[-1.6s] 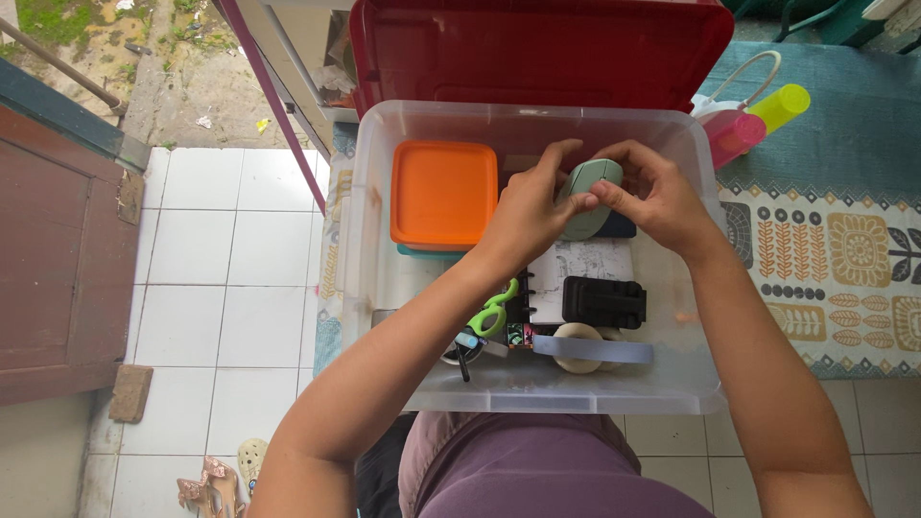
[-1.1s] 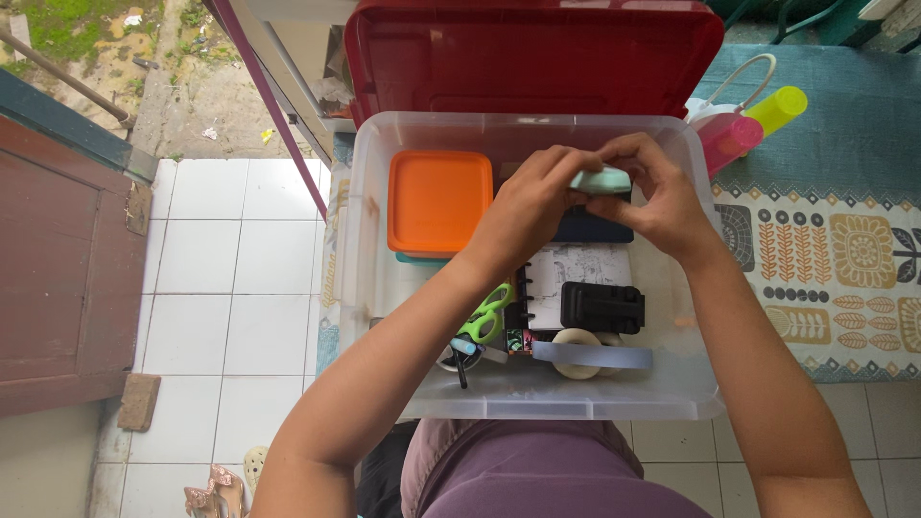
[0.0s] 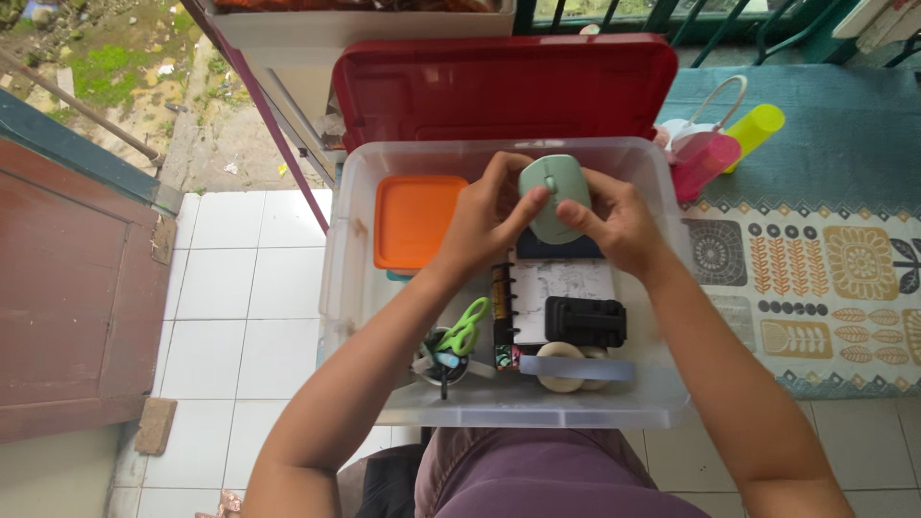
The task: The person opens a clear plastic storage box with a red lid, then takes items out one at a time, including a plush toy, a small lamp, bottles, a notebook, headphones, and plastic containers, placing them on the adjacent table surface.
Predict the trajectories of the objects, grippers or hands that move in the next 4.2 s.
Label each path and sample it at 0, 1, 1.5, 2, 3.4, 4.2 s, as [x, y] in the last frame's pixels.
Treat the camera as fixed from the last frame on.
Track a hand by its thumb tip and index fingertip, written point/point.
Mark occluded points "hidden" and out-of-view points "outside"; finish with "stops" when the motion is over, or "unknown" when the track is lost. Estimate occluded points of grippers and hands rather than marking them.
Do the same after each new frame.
mint green computer mouse: [554, 197] [856, 197] [786, 188] [738, 182] [729, 183] [729, 183]
black folding phone stand: [586, 321] [586, 321] [586, 321] [586, 321] [586, 321] [613, 328]
left hand: [546, 192]/[535, 171] [821, 191]/[785, 178] [771, 212]/[737, 206] [732, 221]/[701, 197] [680, 205]/[689, 166] [578, 343]/[601, 311]
right hand: [564, 208]/[551, 183] [849, 210]/[837, 203] [777, 178]/[783, 168] [725, 178]/[748, 161] [802, 130]/[784, 123] [597, 307]/[586, 297]

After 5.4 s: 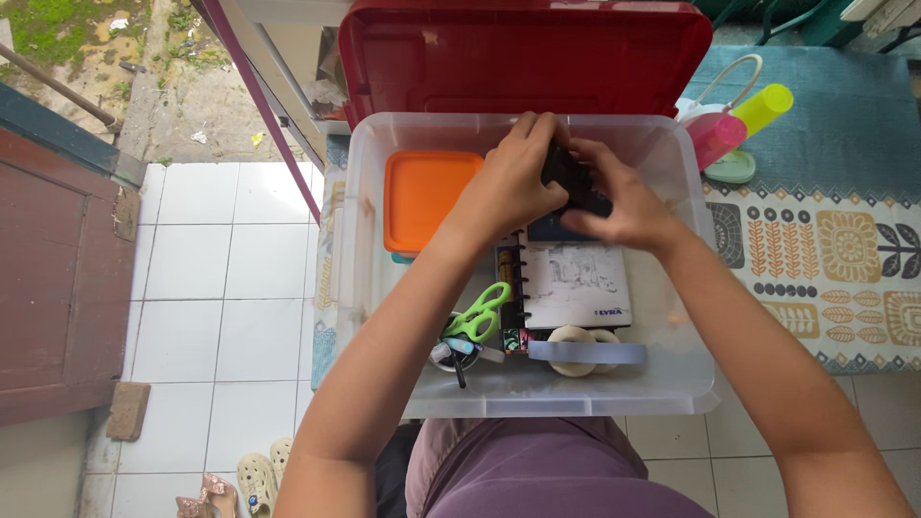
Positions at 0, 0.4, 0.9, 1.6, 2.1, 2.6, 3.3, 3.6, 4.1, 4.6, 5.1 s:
black folding phone stand: [571, 178] [596, 154] [584, 160] [584, 155] [579, 161] [571, 155] [622, 138] [836, 152] [812, 223] [789, 173] [765, 141]
left hand: [553, 189]/[560, 135] [601, 203]/[598, 108] [577, 206]/[584, 118] [582, 196]/[578, 112] [593, 190]/[568, 119] [558, 132]/[528, 147] [582, 103]/[566, 126] [799, 93]/[769, 104] [827, 202]/[812, 185] [787, 199]/[758, 178] [758, 188]/[754, 158]
right hand: [563, 224]/[567, 147] [569, 218]/[593, 133] [573, 208]/[587, 152] [569, 203]/[593, 133] [560, 213]/[573, 131] [587, 170]/[586, 149] [662, 133]/[639, 125] [913, 183]/[772, 160] [819, 233]/[783, 234] [778, 183]/[781, 185] [747, 154]/[787, 133]

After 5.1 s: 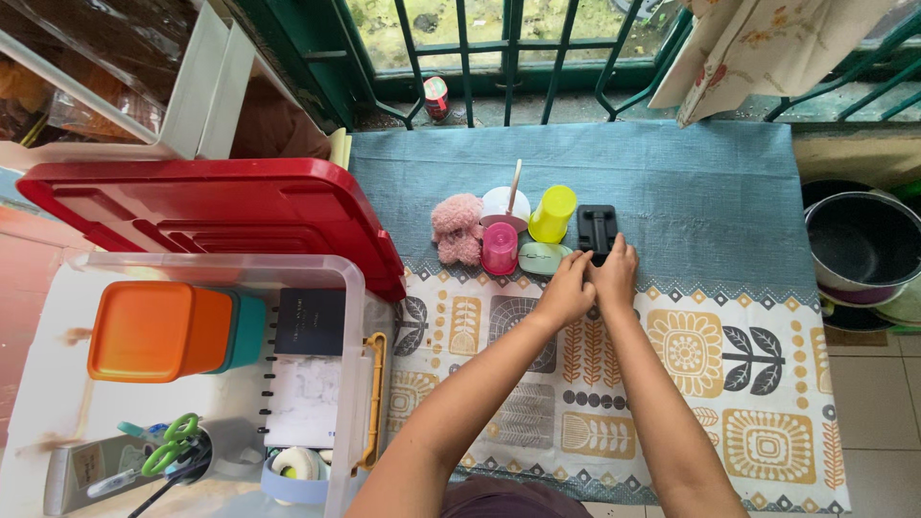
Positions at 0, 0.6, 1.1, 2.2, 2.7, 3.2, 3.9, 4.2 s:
lavender and cream headphones: [298, 475] [298, 475] [298, 475] [337, 477] [291, 484] [279, 489] [199, 468] [196, 439]
left hand: [590, 281]/[591, 247] [638, 270]/[639, 243] [633, 272]/[645, 246] [331, 499]/[352, 464] [278, 489]/[287, 454] [298, 489]/[303, 472] [130, 480]/[172, 399] [142, 413]/[163, 396]
right hand: [578, 244]/[623, 221] [626, 222]/[620, 201] [582, 230]/[579, 208] [322, 487]/[321, 444] [248, 461]/[251, 427] [265, 456]/[291, 441] [329, 435]/[324, 469] [327, 406]/[309, 448]

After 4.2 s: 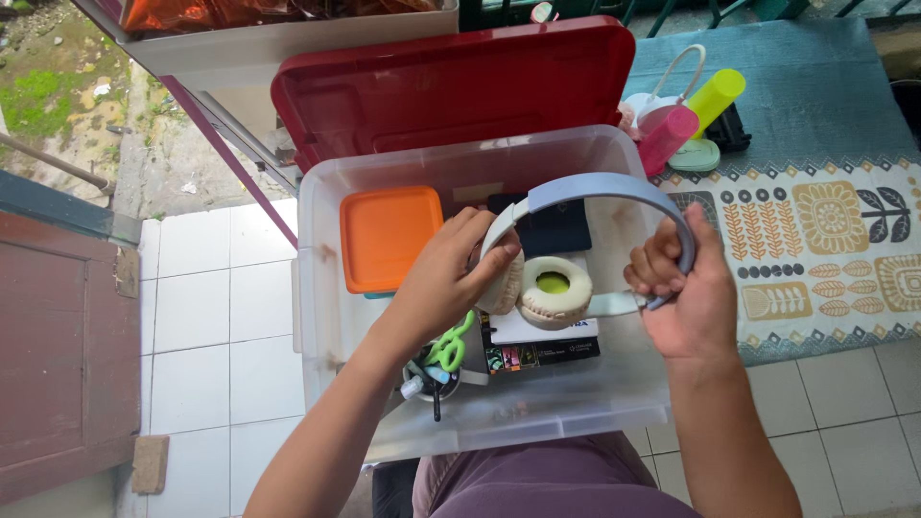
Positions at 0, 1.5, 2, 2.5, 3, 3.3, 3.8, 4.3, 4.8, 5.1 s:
lavender and cream headphones: [576, 262] [536, 226] [605, 235] [605, 239] [550, 201] [559, 253] [544, 266] [540, 260] [736, 236] [819, 216]
left hand: [512, 248]/[507, 242] [438, 201]/[472, 218] [542, 263]/[549, 272] [536, 263]/[555, 262] [492, 229]/[503, 196] [512, 247]/[523, 209] [511, 263]/[521, 186] [493, 260]/[510, 187] [695, 291]/[698, 180] [821, 245]/[819, 163]
right hand: [702, 206]/[679, 255] [595, 312]/[571, 232] [603, 249]/[635, 193] [583, 266]/[629, 197] [684, 226]/[646, 178] [648, 263]/[581, 244] [532, 343]/[591, 204] [527, 333]/[587, 204] [677, 295]/[799, 188] [749, 271]/[837, 199]

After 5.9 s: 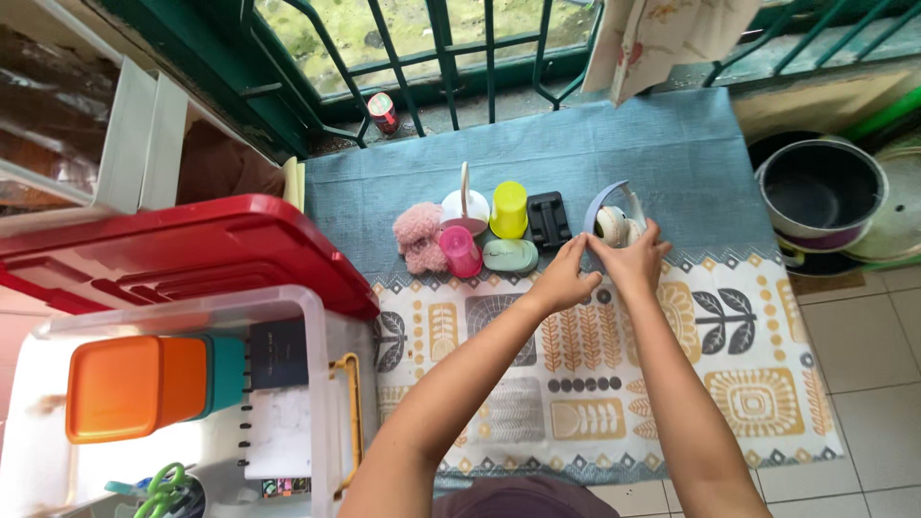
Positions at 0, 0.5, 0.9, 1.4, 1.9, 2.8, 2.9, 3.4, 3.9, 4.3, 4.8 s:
left hand: [604, 274]/[583, 226] [596, 263]/[583, 227] [616, 260]/[613, 218] [572, 260]/[591, 217] [146, 381]/[143, 337] [328, 362]/[325, 329] [333, 364]/[325, 326] [335, 380]/[335, 324] [347, 365]/[333, 337] [331, 352]/[321, 318] [329, 346]/[326, 314]
right hand: [586, 237]/[655, 217] [592, 225]/[654, 207] [597, 257]/[648, 225] [560, 257]/[573, 229] [332, 330]/[343, 289] [326, 319]/[352, 300] [336, 318]/[362, 295] [345, 321]/[373, 284] [351, 341]/[363, 299] [366, 348]/[369, 295] [369, 339]/[373, 293]

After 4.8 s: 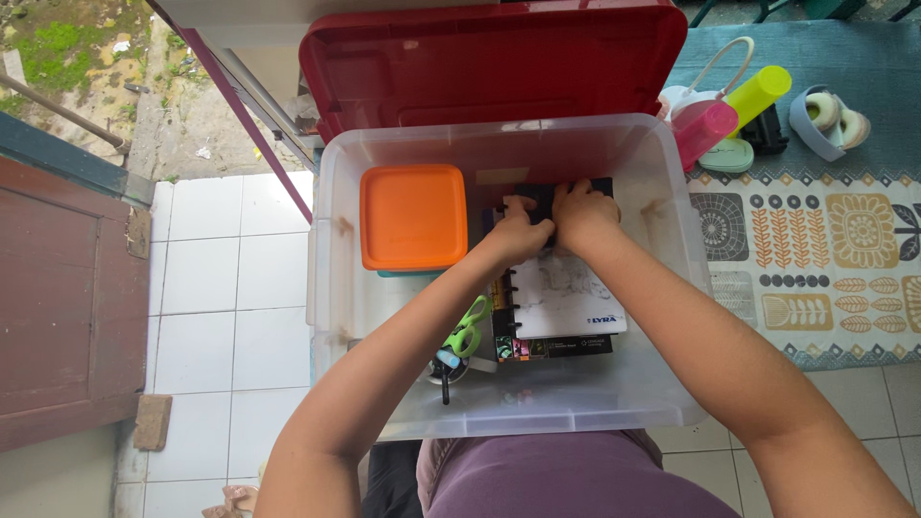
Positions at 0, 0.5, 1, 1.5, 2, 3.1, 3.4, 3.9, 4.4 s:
orange lidded plastic container: [414, 217] [414, 217] [433, 216] [452, 191] [477, 232] [537, 132] [538, 135] [516, 103] [547, 81]
left hand: [551, 225]/[526, 201] [418, 150]/[392, 146] [423, 179]/[377, 156] [433, 128]/[399, 138] [470, 160]/[461, 188] [454, 138]/[466, 87] [451, 122]/[481, 116] [453, 95]/[412, 28] [493, 110]/[452, 27]
right hand: [561, 232]/[570, 186] [489, 224]/[498, 222] [463, 237]/[484, 247] [500, 210]/[518, 225] [501, 313]/[508, 216] [565, 128]/[527, 122] [548, 163]/[523, 141] [615, 95]/[562, 93] [605, 107]/[574, 76]

